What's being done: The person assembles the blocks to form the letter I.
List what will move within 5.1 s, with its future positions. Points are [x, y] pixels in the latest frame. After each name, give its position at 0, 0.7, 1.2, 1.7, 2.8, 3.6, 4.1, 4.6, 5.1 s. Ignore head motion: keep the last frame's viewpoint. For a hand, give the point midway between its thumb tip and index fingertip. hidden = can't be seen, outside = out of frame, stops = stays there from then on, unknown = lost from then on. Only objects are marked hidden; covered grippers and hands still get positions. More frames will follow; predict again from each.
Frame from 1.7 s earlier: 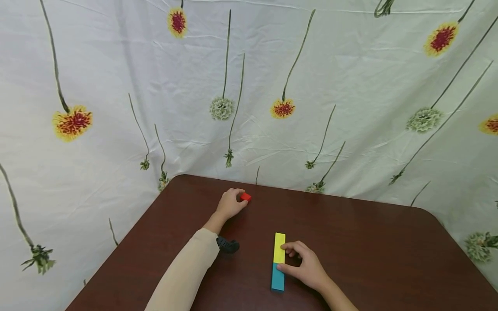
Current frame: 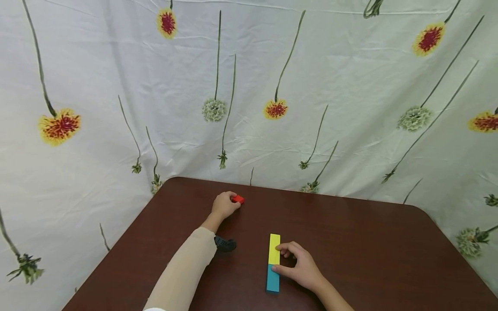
small red cube block: [238, 200] [246, 206] [253, 210] [258, 214] [269, 221] [274, 224] stops
left hand: [228, 199] [236, 206] [242, 210] [248, 214] [259, 220] [264, 223] stops

